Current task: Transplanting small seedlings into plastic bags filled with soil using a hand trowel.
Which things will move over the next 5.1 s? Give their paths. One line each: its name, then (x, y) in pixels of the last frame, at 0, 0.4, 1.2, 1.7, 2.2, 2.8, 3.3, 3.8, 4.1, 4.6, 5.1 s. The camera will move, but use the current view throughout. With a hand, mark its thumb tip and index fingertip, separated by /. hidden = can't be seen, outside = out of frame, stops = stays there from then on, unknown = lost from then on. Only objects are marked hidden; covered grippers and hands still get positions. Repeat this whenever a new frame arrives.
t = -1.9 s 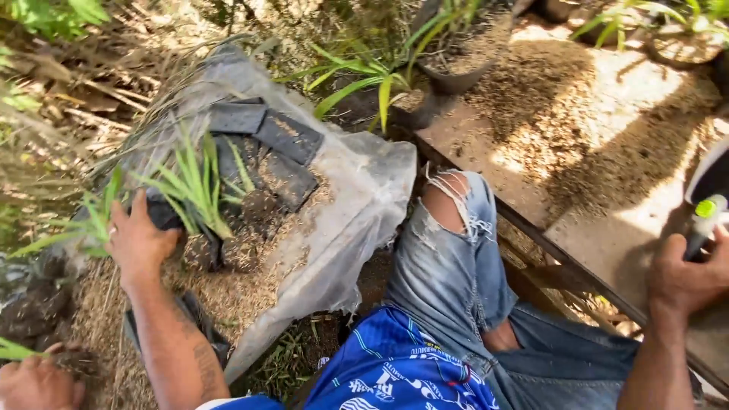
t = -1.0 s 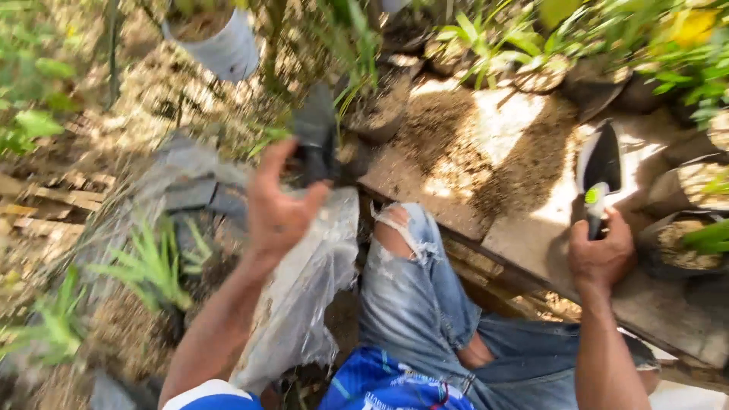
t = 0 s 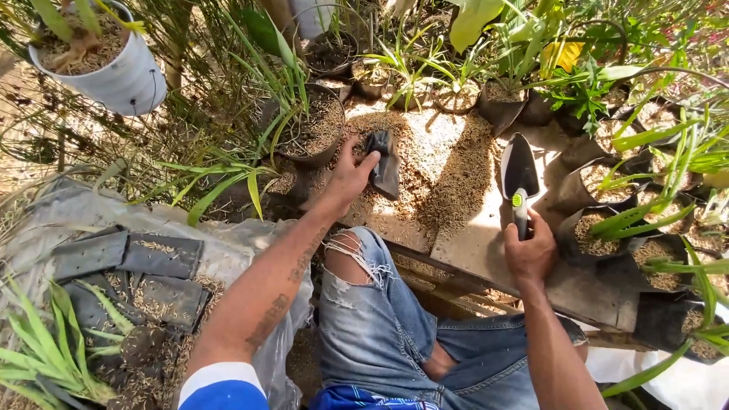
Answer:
black plastic planting bag: (383, 163) (379, 169) (387, 165) (403, 162) (414, 177) (418, 182) (410, 203) (415, 205) (419, 207) (417, 212) (413, 204)
left hand: (380, 153)/(360, 135) (382, 156)/(383, 144) (368, 141)/(372, 140) (373, 150)/(378, 152) (388, 164)/(393, 172) (385, 162)/(387, 183) (393, 169)/(385, 186) (391, 182)/(396, 185) (391, 186)/(399, 185) (388, 190)/(398, 189) (388, 176)/(394, 180)
right hand: (511, 225)/(526, 211) (510, 226)/(526, 211) (427, 188)/(425, 185) (436, 177)/(429, 181) (408, 192)/(408, 184) (418, 210)/(407, 205) (415, 210)/(408, 205) (416, 207)/(411, 198) (415, 210)/(412, 201) (403, 213)/(402, 201) (396, 224)/(400, 209)

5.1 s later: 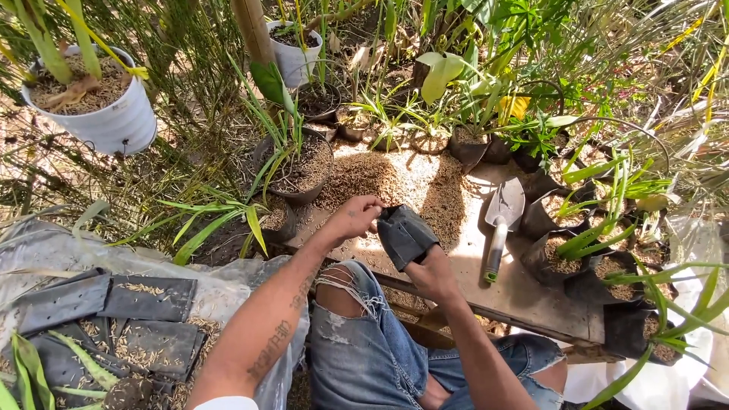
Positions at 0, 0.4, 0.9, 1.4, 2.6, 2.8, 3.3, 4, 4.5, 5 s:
black plastic planting bag: (406, 236) (407, 245) (399, 241) (401, 254) (395, 261) (397, 259) (395, 256) (394, 253) stops
left hand: (379, 211)/(384, 215) (384, 228)/(391, 229) (372, 234)/(376, 235) (378, 227)/(377, 226) (373, 247)/(367, 246) stops
right hand: (394, 254)/(396, 241) (395, 255)/(395, 247) (394, 259)/(406, 231) (407, 257)/(399, 235) (448, 254)/(457, 233) (465, 258)/(483, 241) (469, 259)/(476, 252) stops

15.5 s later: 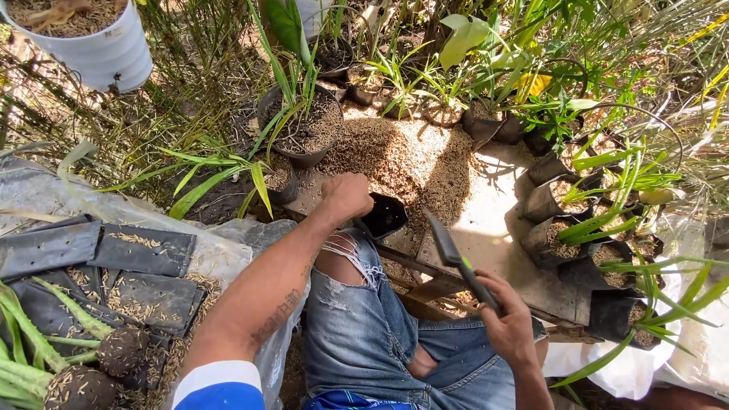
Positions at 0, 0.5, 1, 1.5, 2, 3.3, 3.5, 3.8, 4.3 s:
hand trowel with gray and green handle: (462, 263) (421, 273) (426, 269) (415, 274) (415, 249) (450, 251) (466, 252) (480, 252) (413, 229)
right hand: (480, 306)/(475, 278) (432, 319)/(427, 299) (437, 311)/(451, 296) (404, 311)/(421, 291) (396, 279)/(414, 262) (461, 268)/(467, 260) (479, 272)/(483, 261) (498, 275)/(499, 261) (410, 262)/(419, 238)

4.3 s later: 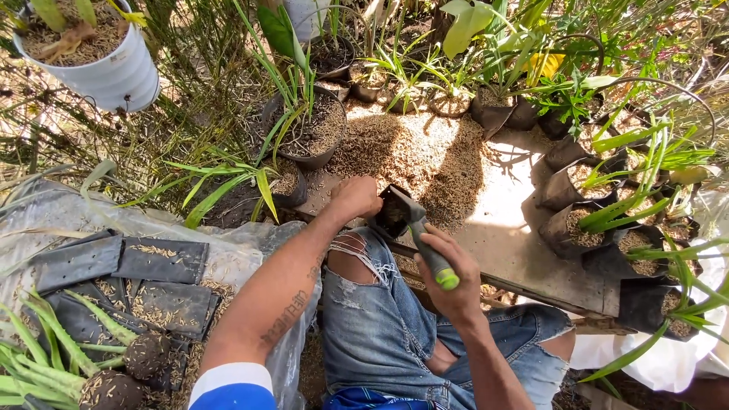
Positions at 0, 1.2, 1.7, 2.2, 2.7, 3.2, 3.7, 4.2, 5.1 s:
hand trowel with gray and green handle: (418, 225) (473, 230) (496, 244) (437, 239) (498, 237) (517, 233) (490, 218) (490, 206) (490, 206)
right hand: (417, 258)/(425, 234) (490, 244)/(500, 242) (517, 264)/(521, 257) (451, 269)/(468, 249) (494, 259)/(514, 246) (500, 247)/(520, 238) (493, 241)/(480, 223) (460, 222)/(477, 200) (457, 224)/(470, 207)

